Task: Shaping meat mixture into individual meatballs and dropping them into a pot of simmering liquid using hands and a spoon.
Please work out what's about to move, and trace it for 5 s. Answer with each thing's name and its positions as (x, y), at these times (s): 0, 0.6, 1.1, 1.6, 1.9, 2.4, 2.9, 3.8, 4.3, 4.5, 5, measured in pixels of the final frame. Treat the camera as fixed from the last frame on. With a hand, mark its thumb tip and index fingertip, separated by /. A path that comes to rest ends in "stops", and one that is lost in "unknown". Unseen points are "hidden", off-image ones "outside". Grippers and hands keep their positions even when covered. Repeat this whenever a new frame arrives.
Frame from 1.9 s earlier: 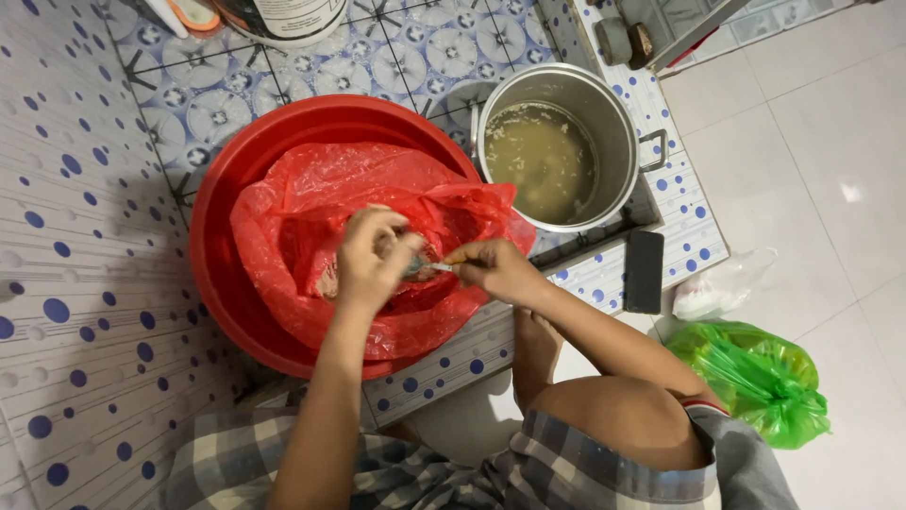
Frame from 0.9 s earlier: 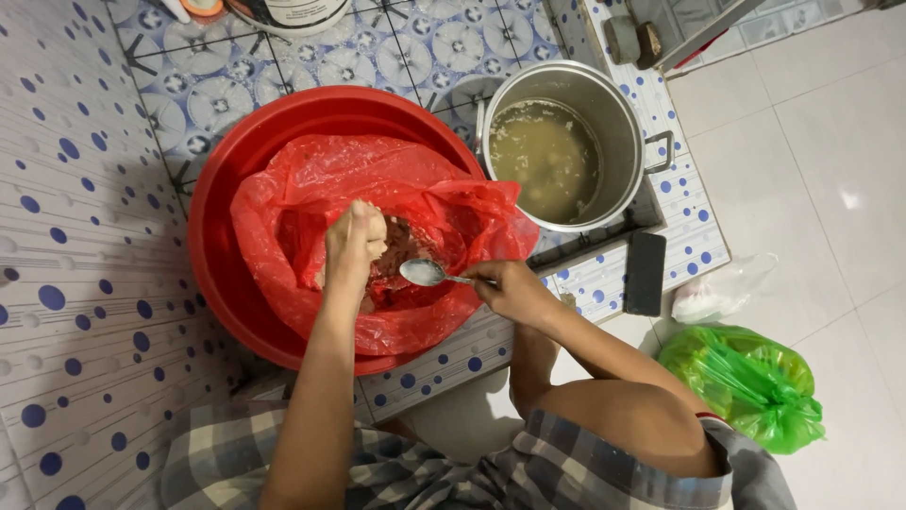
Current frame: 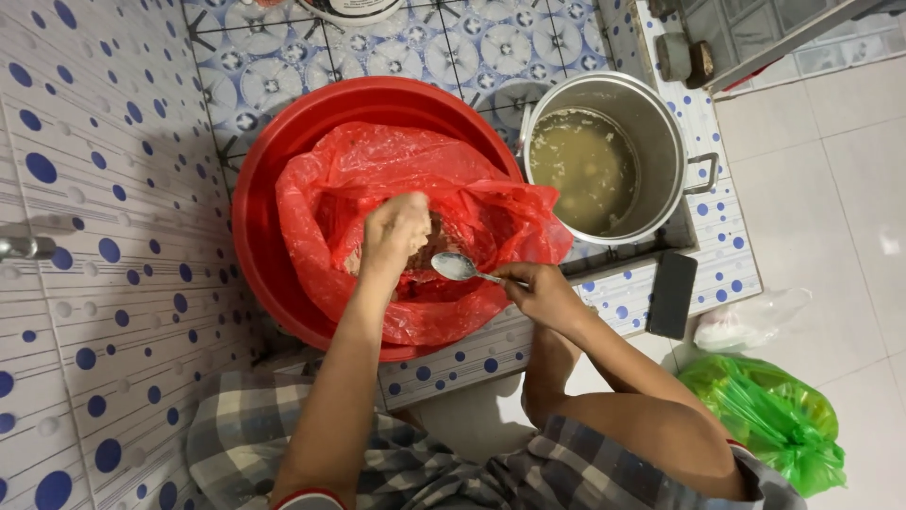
metal spoon: (476, 273) (475, 274) (476, 275) (475, 274) (475, 275) (489, 245) (460, 208) (458, 237) (587, 179) (584, 190) (572, 201)
pale meatball: (404, 213) (401, 211) (405, 216) (403, 216) (402, 216) (405, 218) (408, 220) (427, 225) (570, 167) hidden hidden
left hand: (421, 197)/(424, 216) (446, 217)/(423, 222) (441, 220)/(434, 210) (421, 202)/(419, 208) (441, 221)/(428, 203) (427, 209)/(421, 216) (447, 226)/(439, 219) (424, 231)/(424, 230) (429, 228)/(419, 239) stops
right hand: (507, 287)/(498, 276) (507, 288)/(497, 278) (507, 288)/(495, 279) (507, 288)/(497, 279) (506, 288)/(495, 279) (519, 266)/(510, 252) (508, 233)/(488, 221) (492, 251)/(481, 246) (600, 195)/(596, 188) (595, 204)/(591, 197) (592, 208)/(586, 203)

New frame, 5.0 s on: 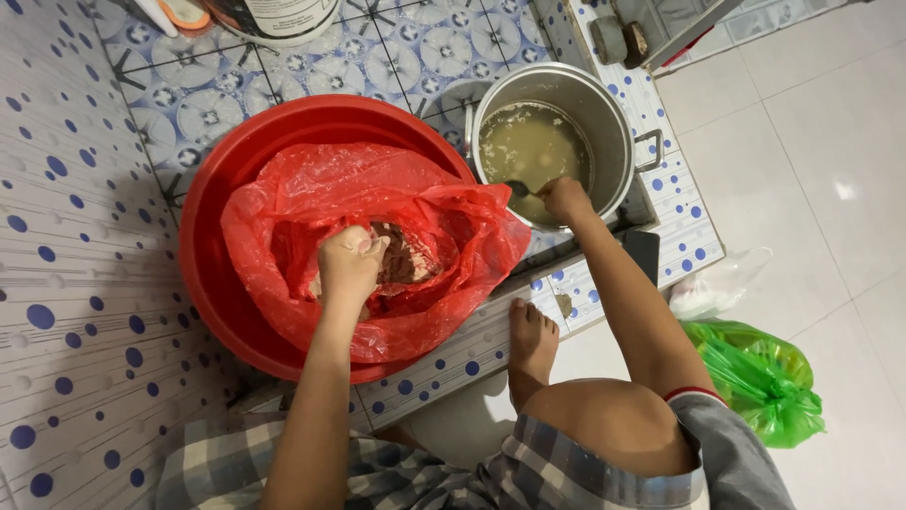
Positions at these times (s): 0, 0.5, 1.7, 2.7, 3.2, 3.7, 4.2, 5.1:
metal spoon: (528, 193) (534, 167) (428, 265) (448, 244) stops
left hand: (380, 239)/(369, 257) (380, 236)/(366, 255) (415, 231)/(407, 223) (389, 223)/(384, 232) (400, 241)/(389, 240) (386, 223)/(389, 229) (398, 235)/(384, 245) (406, 232)/(383, 240)
right hand: (548, 196)/(541, 192) (550, 185)/(543, 180) (459, 269)/(447, 263) (483, 260)/(473, 252) stops

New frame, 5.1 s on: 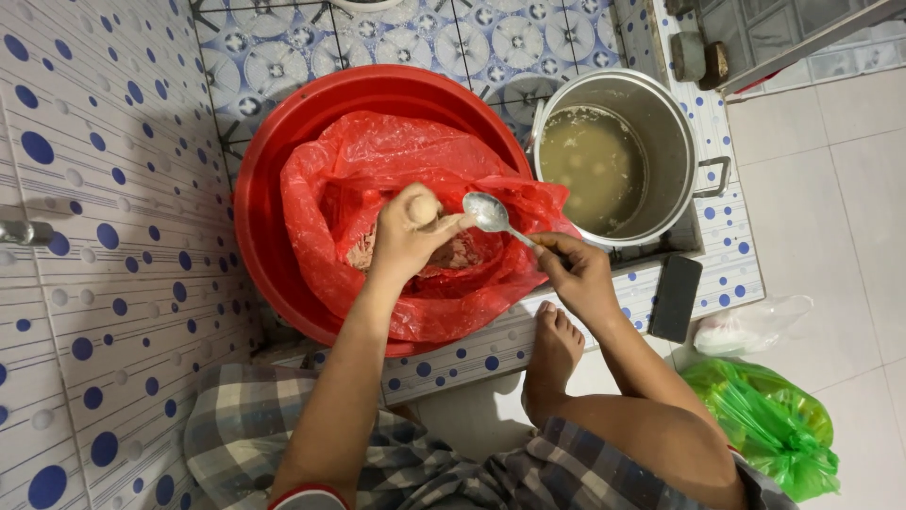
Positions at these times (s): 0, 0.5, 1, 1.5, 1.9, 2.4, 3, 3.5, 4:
metal spoon: (508, 228) (486, 205) (464, 216) (472, 228) (595, 171) (623, 140) (456, 251) (458, 254) (470, 221)
pale meatball: (422, 208) (428, 211) (422, 213) (445, 218) (579, 159) hidden hidden hidden hidden
left hand: (467, 212)/(441, 216) (468, 225)/(452, 207) (456, 217)/(447, 225) (429, 224)/(429, 226) (439, 220)/(431, 224) (444, 218)/(431, 226) (426, 192)/(400, 210) (408, 185)/(396, 206) (396, 184)/(418, 200)
right hand: (541, 250)/(532, 239) (527, 231)/(512, 218) (504, 239)/(489, 228) (510, 242)/(500, 236) (610, 190)/(607, 185) (626, 176)/(622, 162) (486, 270)/(471, 259) (484, 279)/(466, 263) (507, 261)/(485, 241)

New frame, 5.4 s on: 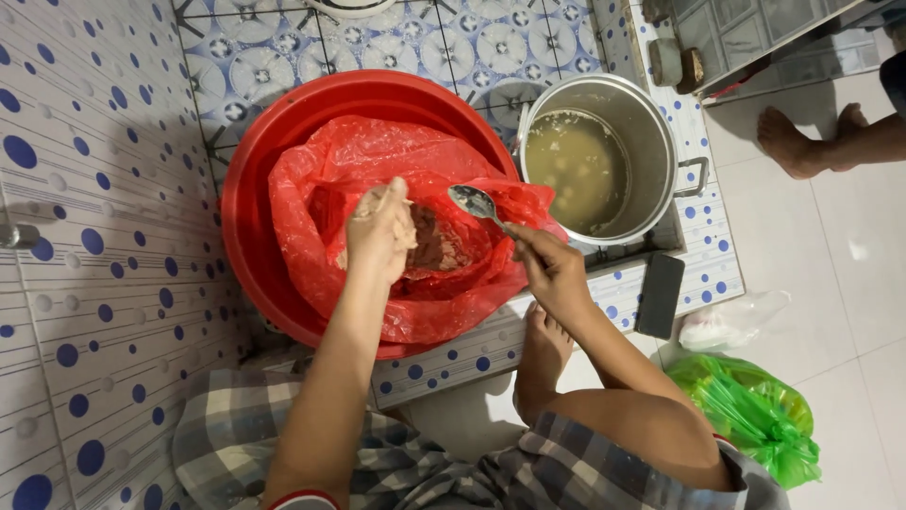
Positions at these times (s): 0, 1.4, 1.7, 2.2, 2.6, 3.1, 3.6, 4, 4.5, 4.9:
metal spoon: (494, 217) (502, 216) (501, 216) (500, 216) (499, 216) (498, 217) (500, 217) (508, 202) (465, 211) (454, 227)
pale meatball: hidden (337, 186) (351, 191) (373, 200) (385, 206) (391, 209) (396, 212) (404, 214) (414, 218) (420, 221)
left hand: (396, 178)/(393, 195) (379, 181)/(359, 192) (358, 175)/(354, 181) (420, 201)/(399, 210) (427, 205)/(412, 188) (422, 199)/(406, 211) (436, 218)/(424, 216) (433, 198)/(428, 209) (454, 230)/(442, 227) (443, 229)/(438, 228)
right hand: (519, 245)/(506, 228) (524, 243)/(513, 227) (523, 243)/(511, 227) (522, 244)/(510, 228) (522, 245)/(510, 228) (523, 246)/(511, 228) (524, 247)/(510, 229) (531, 232)/(519, 214) (506, 240)/(484, 223) (490, 252)/(472, 234)

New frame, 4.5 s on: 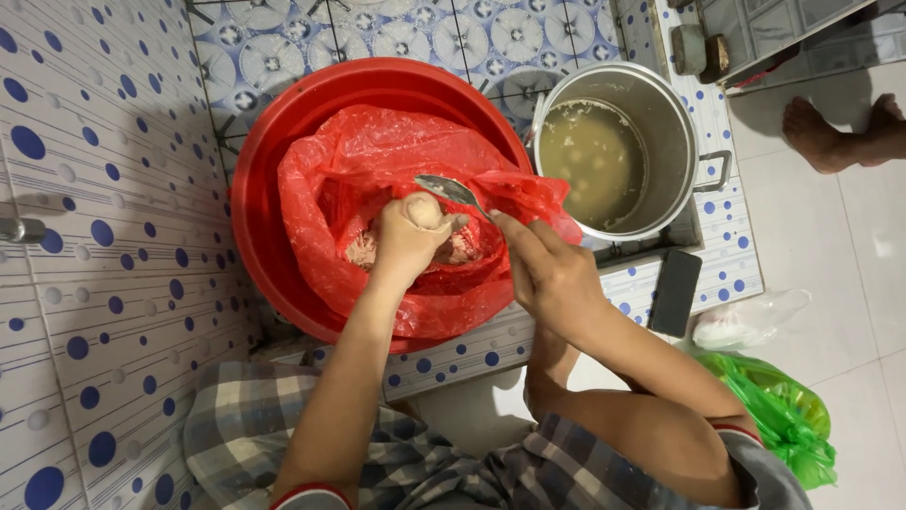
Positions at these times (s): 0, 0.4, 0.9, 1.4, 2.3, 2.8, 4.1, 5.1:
metal spoon: (476, 205) (464, 221) (496, 216) (591, 184) (609, 187) (610, 180) (500, 211) hidden
pale meatball: (423, 211) (429, 214) (469, 202) (576, 179) hidden hidden hidden hidden
pinkish meat paste: (442, 246) (442, 246) (442, 246) (442, 246) (420, 238) (410, 228) (419, 235) (412, 228)
left hand: (464, 224)/(452, 220) (453, 223)/(447, 222) (436, 225)/(435, 223) (442, 224)/(436, 225) (403, 187)/(409, 197) (403, 129)/(399, 122) (356, 218)/(348, 200) (367, 225)/(367, 223)
right hand: (518, 236)/(495, 219) (501, 248)/(482, 229) (527, 235)/(518, 234) (604, 197)/(598, 191) (627, 212)/(618, 200) (622, 216)/(617, 199) (517, 231)/(507, 218) (468, 202)/(460, 195)

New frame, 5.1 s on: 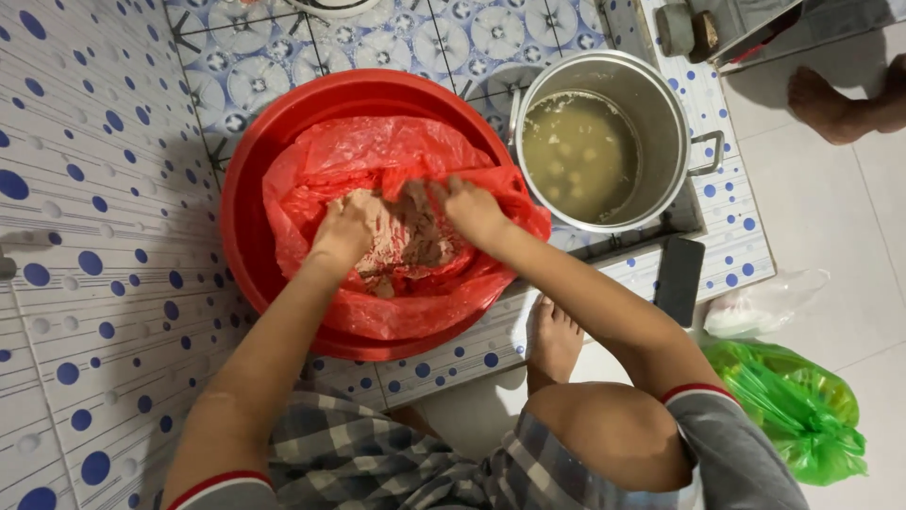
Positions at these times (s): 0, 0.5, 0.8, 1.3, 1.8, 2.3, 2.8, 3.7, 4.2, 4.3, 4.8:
metal spoon: hidden hidden (546, 56) (495, 170) (518, 178) (451, 235) (454, 187) (490, 228) (433, 188) (423, 221) (514, 196)
pinkish meat paste: (395, 232) (397, 232) (394, 230) (396, 234) (401, 228) (399, 227) (402, 221) (394, 232) (394, 224) (391, 226) (377, 227)
left hand: (356, 232)/(357, 231) (355, 231)/(352, 225) (352, 257)/(350, 238) (395, 246)/(391, 235) (396, 199)/(384, 189) (384, 175)/(383, 171) (397, 189)/(397, 179) (394, 225)/(379, 218) (402, 207)/(402, 222) (386, 199)/(393, 206) (336, 186)/(357, 185)
right hand: (452, 202)/(444, 196) (464, 217)/(461, 223) (528, 120)/(525, 94) (517, 206)/(509, 191) (538, 213)/(529, 200) (492, 252)/(475, 241) (490, 209)/(476, 202) (525, 240)/(510, 230) (487, 208)/(479, 197) (472, 244)/(449, 226) (540, 243)/(530, 218)

